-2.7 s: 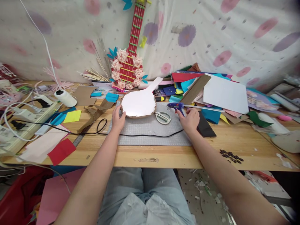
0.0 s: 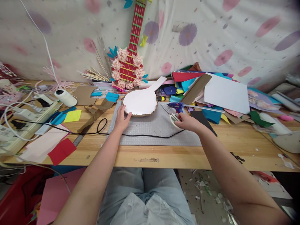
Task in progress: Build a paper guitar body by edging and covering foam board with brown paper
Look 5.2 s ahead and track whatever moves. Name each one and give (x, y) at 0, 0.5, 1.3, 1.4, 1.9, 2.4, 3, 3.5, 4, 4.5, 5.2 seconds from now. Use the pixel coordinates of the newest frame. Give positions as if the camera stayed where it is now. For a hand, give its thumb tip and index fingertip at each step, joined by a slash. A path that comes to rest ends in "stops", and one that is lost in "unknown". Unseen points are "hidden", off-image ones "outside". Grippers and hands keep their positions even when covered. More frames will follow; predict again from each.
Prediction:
white-handled scissors: (172, 117) (154, 116) (153, 118) (153, 118) (154, 118) (154, 118) (166, 112) (166, 116) stops
left hand: (131, 113)/(127, 106) (134, 117)/(126, 106) (135, 117)/(125, 106) (135, 118)/(125, 106) (134, 117)/(125, 106) (134, 118)/(125, 106) (132, 115)/(123, 104) (127, 113)/(121, 103) (119, 103)/(116, 98) (114, 106)/(115, 114) (144, 112)/(145, 115)
right hand: (173, 122)/(176, 121) (155, 124)/(159, 117) (155, 122)/(159, 119) (155, 122)/(159, 119) (155, 122)/(159, 118) (155, 122)/(159, 119) (164, 117)/(170, 115) (156, 104)/(158, 101) (148, 108)/(150, 105) (177, 111)/(183, 118) (145, 108)/(147, 115)

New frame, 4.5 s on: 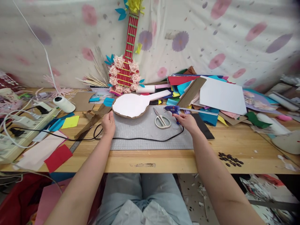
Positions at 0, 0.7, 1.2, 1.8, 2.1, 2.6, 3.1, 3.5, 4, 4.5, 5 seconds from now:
blue hot glue gun: (174, 110) (174, 112) (174, 112) (174, 110) (177, 109) (159, 111) (163, 103) (143, 109) (138, 108) (139, 109) (144, 108)
left hand: (110, 112)/(112, 119) (140, 117)/(141, 120) (116, 111)/(118, 119) (110, 114)/(110, 117) (108, 114)/(110, 119) (117, 115)/(115, 118) (129, 120)/(126, 112) stops
right hand: (173, 114)/(179, 122) (140, 113)/(143, 120) (151, 114)/(152, 119) (169, 113)/(174, 113) (172, 110)/(174, 112) (157, 109)/(157, 112) (157, 104)/(159, 106) (139, 114)/(145, 115) (135, 114)/(141, 114) (135, 115)/(142, 115) (140, 114)/(146, 115)

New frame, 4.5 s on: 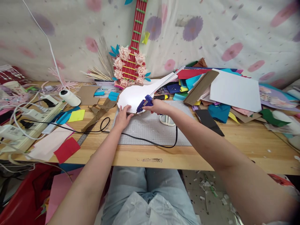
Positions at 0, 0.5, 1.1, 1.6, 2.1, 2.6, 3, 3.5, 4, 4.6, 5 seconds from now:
blue hot glue gun: (146, 103) (151, 102) (168, 97) (183, 105) stops
left hand: (132, 114)/(131, 106) (132, 115)/(131, 106) (132, 114)/(131, 107) (132, 114)/(131, 107) (134, 116)/(132, 106) (136, 116)/(133, 107) (136, 115)/(132, 106) (135, 114)/(134, 107) (134, 114)/(135, 107) (127, 107)/(129, 109) (136, 114)/(132, 108)
right hand: (141, 110)/(148, 110) (147, 108)/(153, 110) (164, 100)/(166, 104) (179, 109)/(185, 109) (148, 116)/(150, 105) (138, 116)/(140, 103) (138, 115)/(138, 105) (138, 114)/(139, 107) (136, 114)/(139, 107) (138, 112)/(138, 109) (139, 114)/(139, 109)

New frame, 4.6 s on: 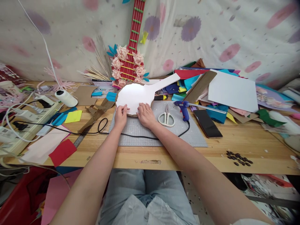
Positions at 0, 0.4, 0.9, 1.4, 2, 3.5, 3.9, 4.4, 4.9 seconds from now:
blue hot glue gun: (184, 107) (184, 107) (184, 107) (184, 107) (184, 107) (173, 102) (153, 100) (148, 102) (149, 101)
left hand: (125, 107)/(127, 110) (134, 114)/(130, 108) (134, 114)/(131, 109) (127, 107)/(128, 110) (143, 112)/(139, 102) (136, 111)/(136, 101) (138, 119)/(134, 101) (137, 119)/(134, 100) (136, 120)/(133, 100)
right hand: (136, 113)/(137, 110) (137, 114)/(138, 110) (137, 114)/(138, 110) (144, 104)/(144, 109) (166, 107)/(170, 112) (169, 109)/(169, 109) (149, 106)/(156, 109) (145, 107)/(154, 111) (146, 107)/(155, 110)

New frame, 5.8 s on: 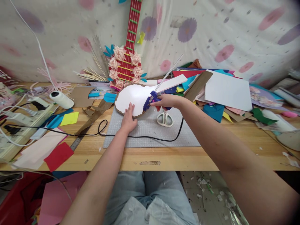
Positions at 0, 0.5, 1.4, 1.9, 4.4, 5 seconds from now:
blue hot glue gun: (151, 99) (186, 97) (184, 107) stops
long brown paper strip: (89, 121) (89, 121) (89, 121) (89, 121) (92, 117) (89, 103)
angular brown paper scrap: (94, 111) (94, 111) (94, 111) (94, 111) (103, 106) (101, 83)
left hand: (135, 120)/(131, 101) (134, 120)/(130, 101) (136, 119)/(132, 101) (138, 118)/(136, 103) (103, 109)/(91, 106) (94, 86)/(95, 85)
right hand: (149, 106)/(155, 107) (180, 99)/(180, 103) (148, 116)/(151, 105) (139, 116)/(142, 104) (152, 107)/(152, 113) (154, 105)/(156, 112)

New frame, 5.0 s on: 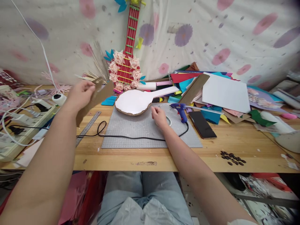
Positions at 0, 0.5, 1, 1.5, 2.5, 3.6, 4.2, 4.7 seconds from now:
long brown paper strip: (89, 105) (134, 129) (131, 128) (93, 116) stops
angular brown paper scrap: (100, 86) (143, 116) (156, 120) (140, 118) (138, 118) (140, 119) (139, 122) (139, 122)
left hand: (94, 89)/(95, 88) (143, 111)/(142, 111) (131, 125)/(133, 124) (101, 114)/(101, 115) (133, 113)/(132, 108) (134, 116)/(131, 103) stops
right hand: (152, 107)/(153, 114) (139, 112)/(138, 111) (158, 103)/(159, 108) (134, 110)/(141, 115) (136, 117)/(144, 121) (139, 110)/(152, 102) (136, 115)/(153, 100) (137, 114)/(154, 99)

